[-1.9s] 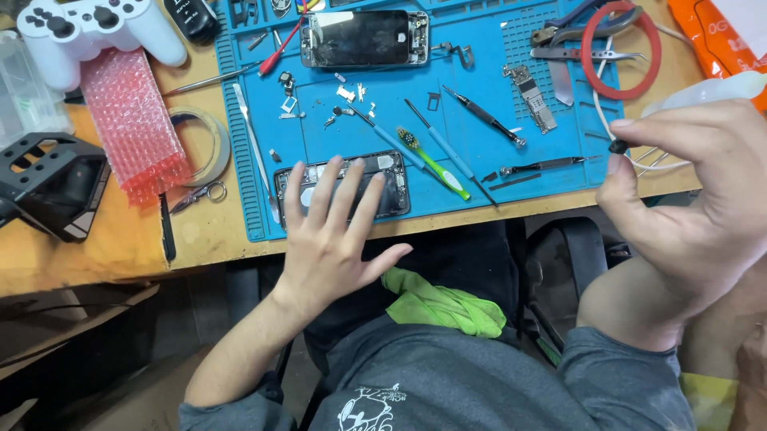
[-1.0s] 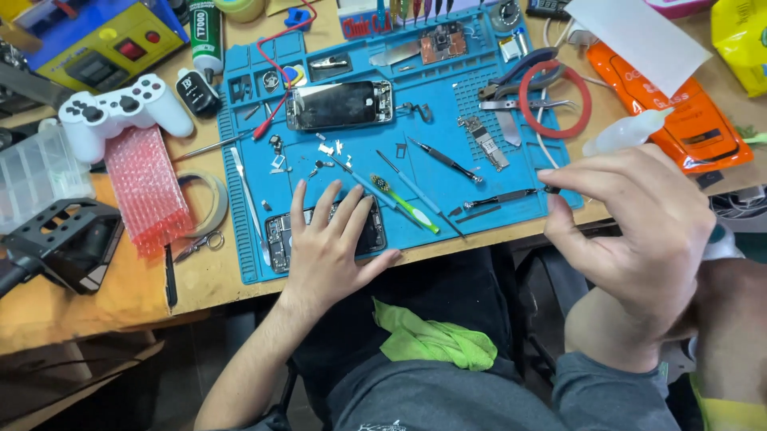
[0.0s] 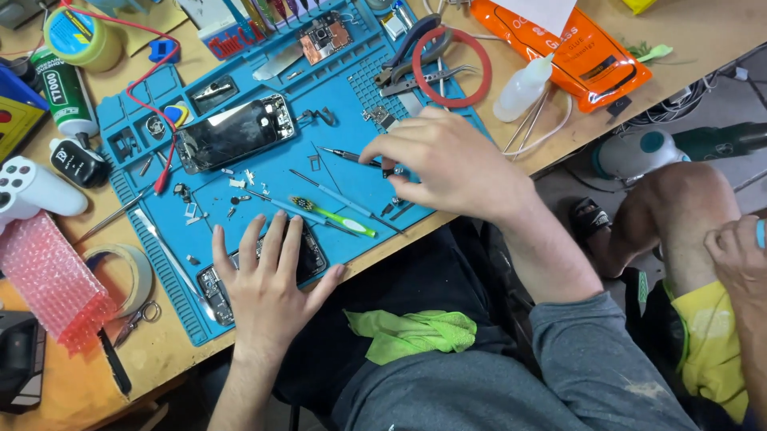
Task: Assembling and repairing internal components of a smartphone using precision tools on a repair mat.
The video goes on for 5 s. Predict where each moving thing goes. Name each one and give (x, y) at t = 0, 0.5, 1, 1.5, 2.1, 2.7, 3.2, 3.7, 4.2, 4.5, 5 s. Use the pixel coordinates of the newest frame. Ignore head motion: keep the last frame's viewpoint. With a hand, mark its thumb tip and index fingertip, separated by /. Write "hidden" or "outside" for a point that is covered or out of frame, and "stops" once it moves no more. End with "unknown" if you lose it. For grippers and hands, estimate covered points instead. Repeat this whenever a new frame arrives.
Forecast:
small tapered black plastic part: (388, 208) (388, 208) (388, 208) hidden hidden (343, 234) (334, 267) (324, 284) (313, 301) (306, 313) (309, 319)
left hand: (345, 262)/(297, 220) (344, 262)/(295, 219) (343, 265)/(293, 219) (337, 269)/(283, 225) (319, 278)/(301, 266) (317, 277)/(301, 270) (314, 279)/(298, 272) (303, 306)/(302, 298) (297, 311)/(301, 306) (297, 318)/(303, 313) (304, 316)/(309, 314)
right hand: (390, 175)/(370, 160) (393, 166)/(386, 146) (390, 213)/(393, 202) (390, 200)/(398, 202) (357, 210)/(348, 203) (343, 239)/(333, 229) (341, 272)/(318, 241) (320, 287)/(311, 275) (324, 303)/(325, 297) (317, 315)/(334, 313) (312, 322)/(308, 307)

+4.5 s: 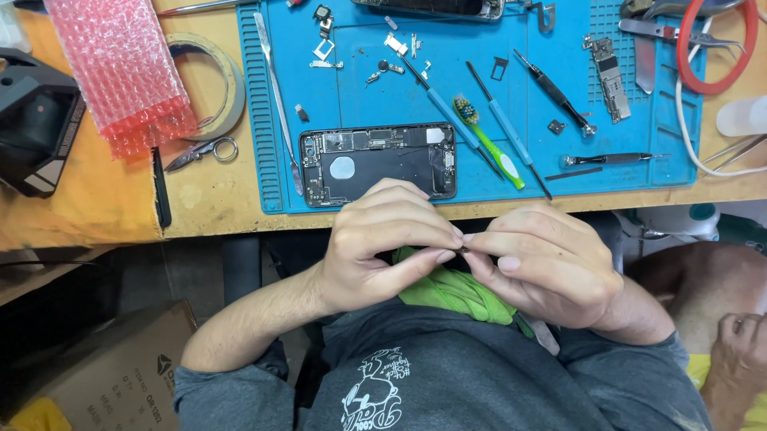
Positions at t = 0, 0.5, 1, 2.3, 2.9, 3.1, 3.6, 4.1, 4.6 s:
small tapered black plastic part: (463, 248) (460, 256) hidden (458, 182) (463, 194) (460, 191) (455, 186) stops
left hand: (452, 249)/(458, 246) (452, 249)/(456, 248) (460, 262)/(460, 264) (421, 177)/(430, 155) (430, 170)/(438, 152) (430, 171)/(436, 153) (421, 171)/(426, 151) (422, 177)/(427, 148) (437, 186)/(423, 139)
right hand: (464, 254)/(515, 267) (462, 260)/(474, 243) (450, 272)/(454, 251) (455, 186)/(461, 174) (461, 200)/(467, 181) (459, 196)/(462, 181) (455, 188)/(460, 178) (453, 190)/(460, 179) (455, 197)/(461, 179)

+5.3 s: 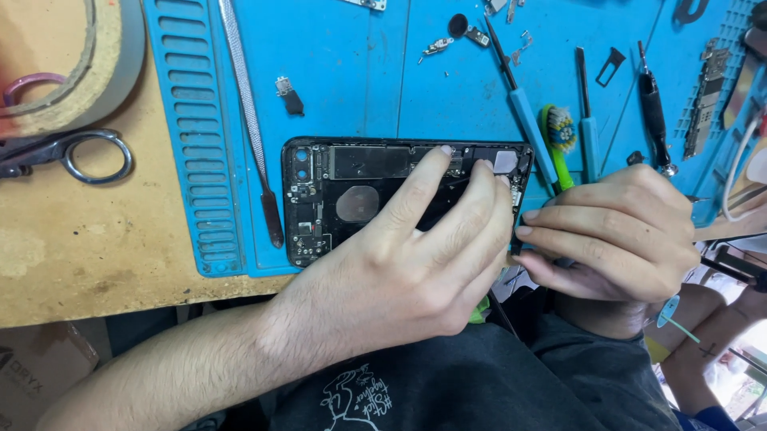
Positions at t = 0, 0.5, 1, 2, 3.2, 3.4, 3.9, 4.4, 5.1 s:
small tapered black plastic part: (516, 247) (548, 276) (556, 347) (564, 359) (525, 313) (520, 307) (515, 245) (518, 240) (523, 240)
left hand: (499, 253)/(499, 200) (562, 303)/(537, 295) (546, 343)/(545, 338) (567, 372)/(555, 359) (511, 319)/(507, 322) (507, 316)/(501, 319) (508, 277)/(487, 253) (501, 275)/(469, 252) (496, 264)/(493, 239)
right hand: (511, 256)/(519, 232) (541, 283)/(550, 249) (554, 355)/(555, 323) (549, 353)/(563, 323) (519, 319)/(529, 293) (511, 322)/(524, 292) (507, 245)/(523, 230) (511, 249)/(524, 229) (513, 245)/(530, 231)

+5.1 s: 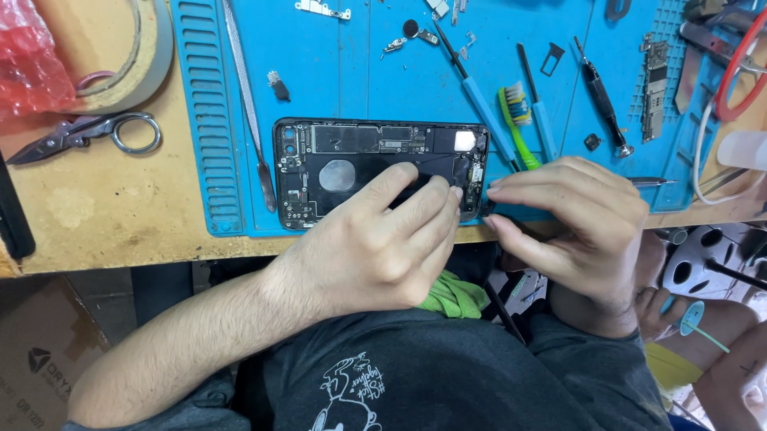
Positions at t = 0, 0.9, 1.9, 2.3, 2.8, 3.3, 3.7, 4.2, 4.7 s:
small tapered black plastic part: (488, 207) (495, 236) (494, 237) (493, 237) (494, 235) (485, 206) (482, 202) hidden hidden
left hand: (457, 221)/(457, 203) (465, 221)/(466, 195) (464, 216)/(466, 197) (469, 219)/(458, 209) (463, 216)/(469, 198) (467, 219)/(468, 208) (467, 219)/(472, 204) (464, 212)/(472, 197) (473, 221)/(476, 200)
right hand: (480, 212)/(493, 199) (490, 238)/(493, 220) (488, 238)/(493, 220) (489, 235)/(492, 220) (487, 235)/(494, 218) (482, 212)/(487, 193) (486, 207)/(482, 191) (490, 216)/(502, 190) (489, 216)/(493, 202)

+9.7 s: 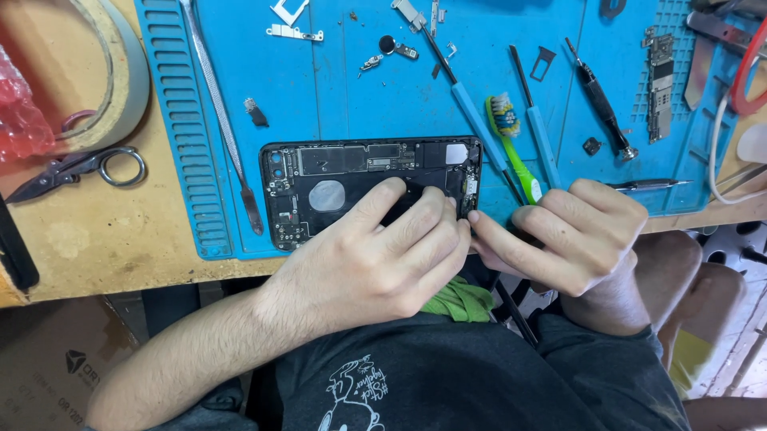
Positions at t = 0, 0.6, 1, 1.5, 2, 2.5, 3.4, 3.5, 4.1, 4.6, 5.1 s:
left hand: (458, 232)/(450, 224) (456, 238)/(458, 228) (455, 236)/(444, 237) (421, 231)/(411, 219) (370, 241)/(348, 137) (371, 260)/(346, 156) (356, 248)/(308, 134) (356, 247)/(300, 131) (358, 246)/(307, 134) (358, 249)/(299, 127) (354, 254)/(301, 130)
right hand: (470, 235)/(471, 215) (484, 244)/(479, 214) (513, 219)/(515, 202) (508, 209)/(511, 200) (535, 192)/(527, 187) (476, 218)/(494, 206) (505, 176)/(511, 178) (504, 174)/(510, 176) (560, 169)/(548, 176) (552, 156)/(568, 157) (559, 198)/(566, 218)

